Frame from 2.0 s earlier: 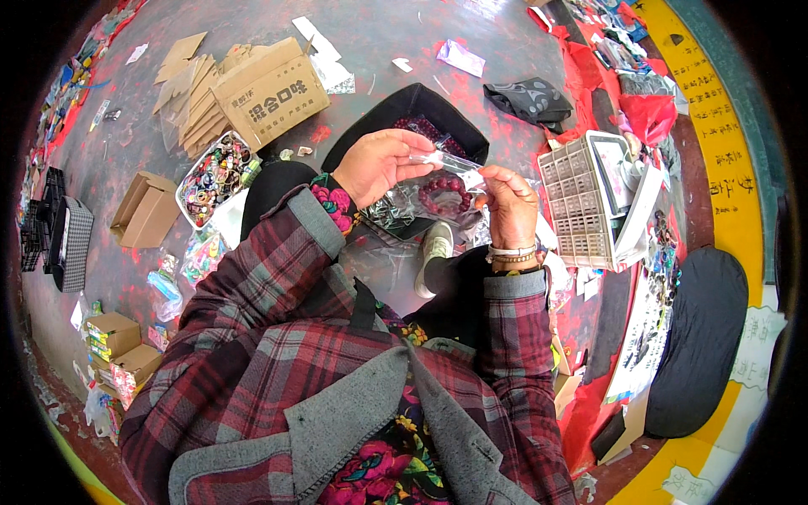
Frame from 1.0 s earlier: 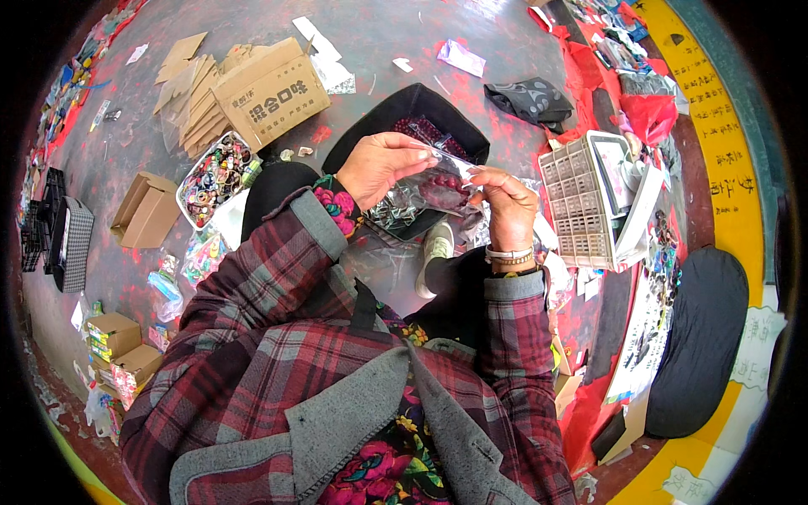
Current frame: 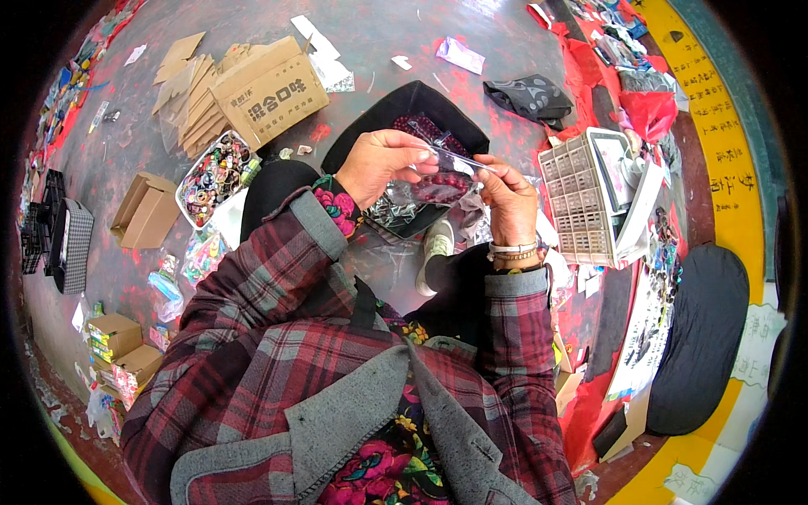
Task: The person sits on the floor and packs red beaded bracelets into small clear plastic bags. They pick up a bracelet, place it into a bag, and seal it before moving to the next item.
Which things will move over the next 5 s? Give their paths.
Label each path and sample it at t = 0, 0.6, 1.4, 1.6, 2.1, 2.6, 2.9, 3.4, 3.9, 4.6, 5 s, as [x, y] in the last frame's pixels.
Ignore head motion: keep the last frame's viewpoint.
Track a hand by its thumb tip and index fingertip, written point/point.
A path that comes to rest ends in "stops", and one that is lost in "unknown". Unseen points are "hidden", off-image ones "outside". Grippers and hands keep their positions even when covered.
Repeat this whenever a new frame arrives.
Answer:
clear plastic bag containing a red bead bracelet: [442, 182] [441, 181] [431, 200] [431, 190] [420, 167] [434, 172] [441, 180] [435, 193] [432, 202] [439, 194] [420, 182]
left hand: [422, 149]/[428, 149] [420, 145]/[428, 147] [435, 183]/[438, 178] [427, 170]/[431, 168] [397, 127]/[404, 130] [397, 124]/[409, 129] [390, 112]/[414, 120] [417, 148]/[425, 144] [418, 169]/[423, 171] [413, 149]/[419, 154] [386, 129]/[394, 136]
right hand: [482, 172]/[482, 165] [491, 169]/[486, 162] [447, 188]/[446, 184] [458, 185]/[458, 180] [494, 175]/[493, 172] [453, 187]/[455, 161] [459, 182]/[455, 172] [451, 194]/[447, 187] [444, 199]/[440, 193] [457, 190]/[451, 183] [444, 198]/[440, 192]

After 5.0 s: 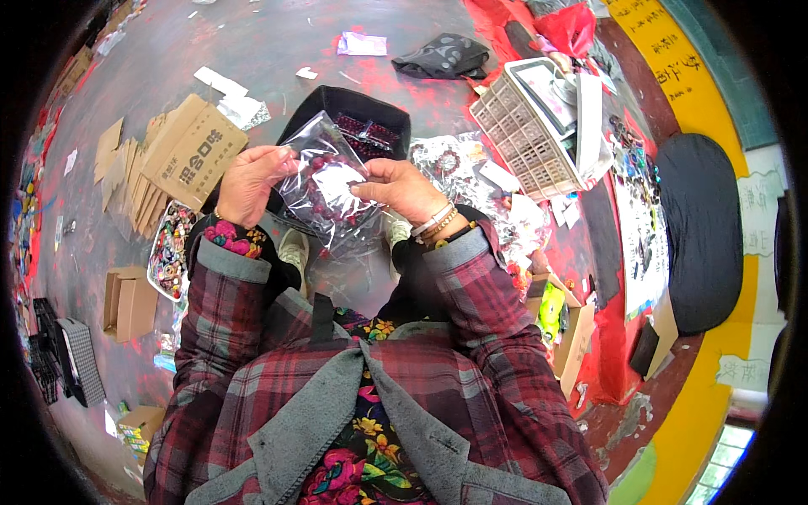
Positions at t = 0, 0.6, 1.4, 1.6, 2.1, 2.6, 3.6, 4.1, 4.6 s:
clear plastic bag containing a red bead bracelet: [328, 184] [537, 180] hidden hidden hidden hidden hidden hidden hidden
left hand: [278, 150]/[290, 153] [272, 145]/[288, 150] [292, 156]/[304, 162] [294, 153]/[305, 159] [174, 154]/[190, 163] [151, 322]/[153, 317] [308, 84]/[317, 88] [315, 164]/[315, 163] [335, 174]/[333, 159]
right hand: [355, 191]/[352, 186] [537, 196]/[535, 199] [479, 238]/[488, 233] [488, 231]/[495, 232] [449, 156]/[446, 167] [373, 216]/[372, 211] [370, 299]/[375, 296] [375, 246]/[379, 240] [388, 212]/[383, 202]

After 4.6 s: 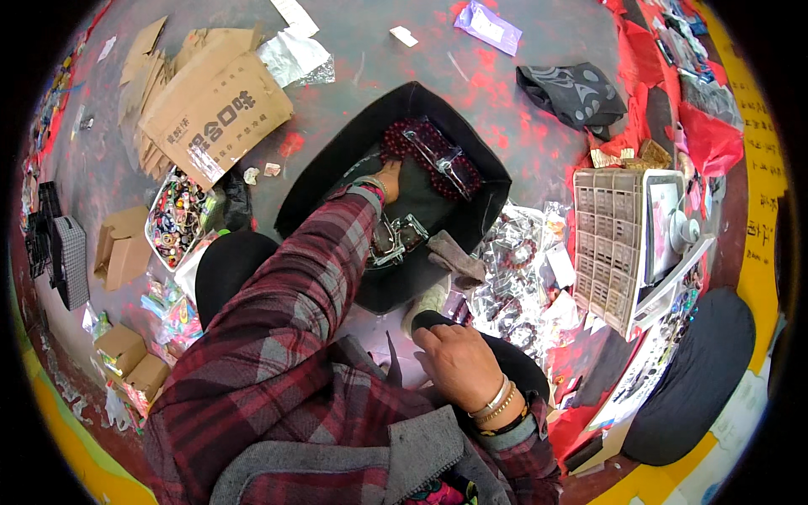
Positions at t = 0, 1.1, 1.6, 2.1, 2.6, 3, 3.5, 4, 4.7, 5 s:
dark red bead bracelet: [395, 143] [419, 191] [361, 346] [366, 343] [373, 338] [350, 355] [403, 325] [377, 327] [386, 350] [386, 342]
grey-mauve polishing cloth: [456, 259] [445, 260] [407, 376] [329, 280] [475, 284] [419, 376] [466, 344] [433, 337] [455, 351] [458, 355]
left hand: [390, 185]/[395, 162] [423, 162]/[434, 161] [350, 297]/[396, 328] [344, 315]/[350, 303] [366, 347]/[385, 319] [360, 336]/[405, 279] [386, 335]/[420, 299] [387, 327]/[403, 295] [394, 347]/[401, 331] [366, 336]/[379, 317]
right hand: [424, 356]/[425, 341] [462, 255]/[466, 245] [435, 336]/[430, 337] [352, 301]/[343, 291] [443, 259]/[450, 241] [377, 343]/[368, 326] [425, 313]/[438, 305] [391, 315]/[402, 298] [410, 327]/[421, 312] [401, 335]/[413, 307]

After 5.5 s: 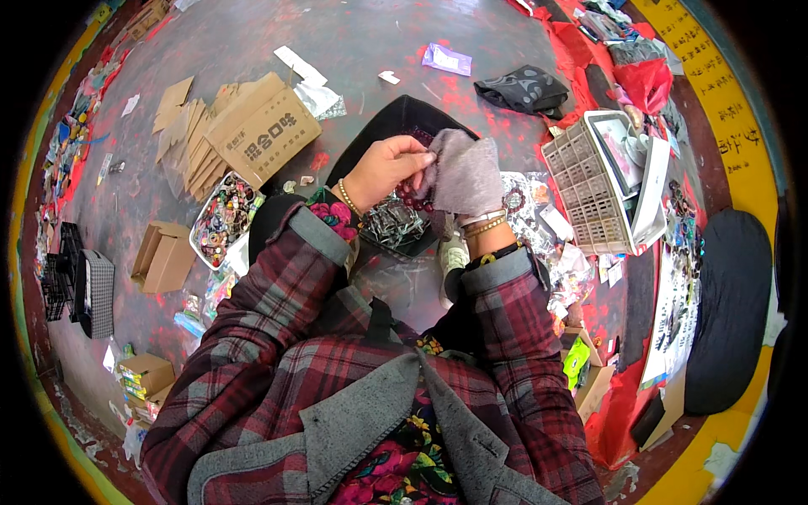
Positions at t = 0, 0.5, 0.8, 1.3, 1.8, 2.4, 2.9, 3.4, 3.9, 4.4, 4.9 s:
dark red bead bracelet: [415, 187] [426, 180] [420, 186] [421, 187] [427, 180] [419, 185] [419, 178] [430, 177] [426, 186] [417, 179] [422, 197]
left hand: [426, 157]/[428, 160] [425, 155]/[430, 161] [421, 149]/[422, 165] [421, 151]/[426, 168] [421, 149]/[435, 157] [416, 144]/[424, 159] [411, 145]/[423, 158] [416, 150]/[431, 161] [424, 159]/[431, 175] [413, 140]/[424, 156] [422, 159]/[427, 181]
right hand: [435, 169]/[443, 155] [441, 161]/[446, 151] [434, 166]/[438, 152] [438, 171]/[447, 153] [437, 168]/[441, 157] [430, 168]/[431, 159] [442, 157]/[440, 143] [440, 152]/[439, 147] [445, 159]/[444, 149] [436, 153]/[431, 151] [437, 156]/[436, 156]

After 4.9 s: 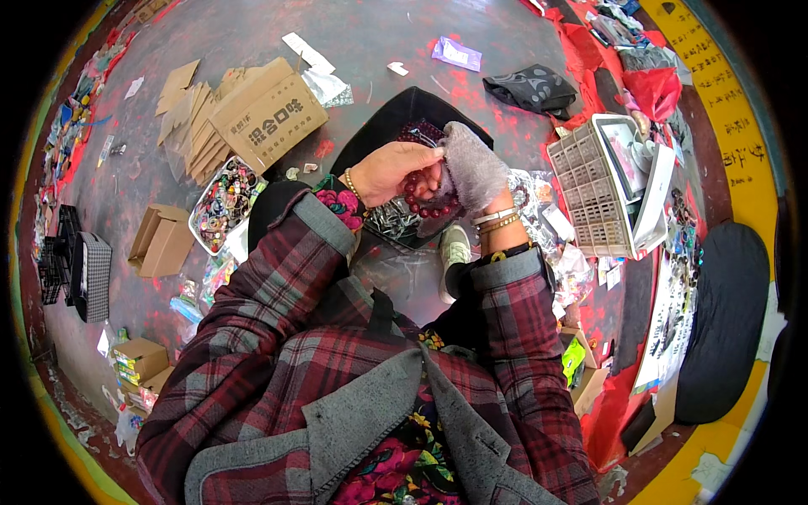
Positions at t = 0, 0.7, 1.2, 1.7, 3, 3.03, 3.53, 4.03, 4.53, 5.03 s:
dark red bead bracelet: [429, 189] [429, 176] [425, 178] [421, 177] [417, 181] [418, 181] [423, 175] [424, 163] [418, 160] [429, 181]
grey-mauve polishing cloth: [472, 167] [477, 163] [469, 166] [461, 165] stops
left hand: [433, 150]/[436, 173] [425, 136]/[434, 162] [429, 145]/[437, 168] [432, 143]/[436, 166] [430, 146]/[442, 159] [430, 147]/[442, 160] [429, 143]/[440, 158] [417, 128]/[436, 141] [412, 126]/[434, 137] [429, 148]/[444, 154]
right hand: [446, 149]/[445, 148] [456, 134]/[444, 135] [456, 142]/[446, 135] [456, 145]/[448, 137] [458, 144]/[452, 131] [458, 144]/[452, 132] [450, 148]/[445, 136] [451, 147]/[447, 132] [455, 145]/[446, 131] [460, 141]/[447, 143]

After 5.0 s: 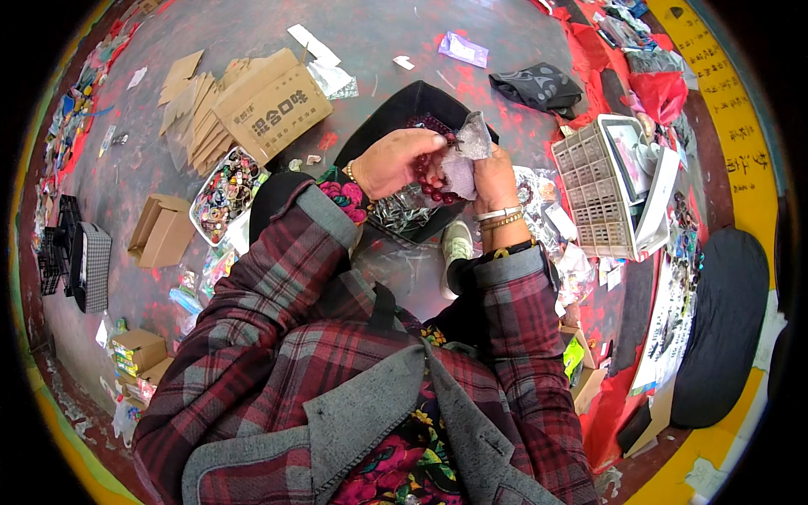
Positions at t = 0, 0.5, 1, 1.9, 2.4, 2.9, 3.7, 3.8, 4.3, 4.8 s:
dark red bead bracelet: [436, 175] [435, 181] [424, 185] [426, 148] [426, 159] [416, 126] [420, 128] [409, 117] [402, 106] [403, 117]
grey-mauve polishing cloth: [466, 157] [461, 157] [458, 158] [469, 154] [451, 150] [437, 162] [471, 146] [474, 148] [420, 131] [455, 138]
left hand: [436, 141]/[452, 148] [440, 140]/[445, 137] [439, 142]/[450, 147] [416, 122]/[431, 115] [431, 130]/[438, 127] [404, 103]/[416, 103] [394, 96]/[417, 103] [378, 93]/[400, 96] [388, 103]/[414, 99] [376, 89]/[395, 88]
right hand: [468, 136]/[454, 138] [466, 136]/[450, 141] [460, 150]/[452, 133] [504, 123]/[470, 121] [447, 154]/[444, 139] [435, 165]/[429, 151] [503, 120]/[477, 124] [517, 121]/[489, 119] [405, 165]/[407, 148] [481, 132]/[469, 127]

